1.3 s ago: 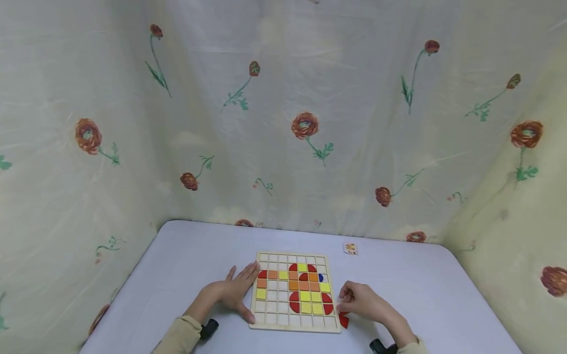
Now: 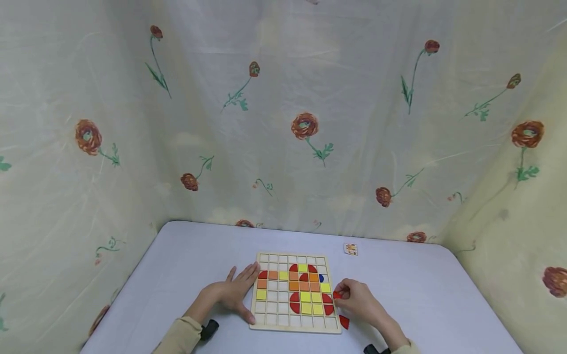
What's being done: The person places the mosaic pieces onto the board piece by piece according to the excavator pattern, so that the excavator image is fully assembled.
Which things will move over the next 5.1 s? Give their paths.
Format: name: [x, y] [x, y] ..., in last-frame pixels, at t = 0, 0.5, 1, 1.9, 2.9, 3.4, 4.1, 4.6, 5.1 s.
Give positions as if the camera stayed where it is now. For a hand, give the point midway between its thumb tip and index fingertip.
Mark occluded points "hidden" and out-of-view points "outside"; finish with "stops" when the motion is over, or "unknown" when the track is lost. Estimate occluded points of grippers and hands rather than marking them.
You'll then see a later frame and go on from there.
red quarter-circle mosaic piece: [338, 294] [276, 303] [259, 303] stops
right hand: [335, 290] [278, 298] [262, 298] [265, 295] [349, 314] [348, 308] [354, 307] [345, 304] unknown

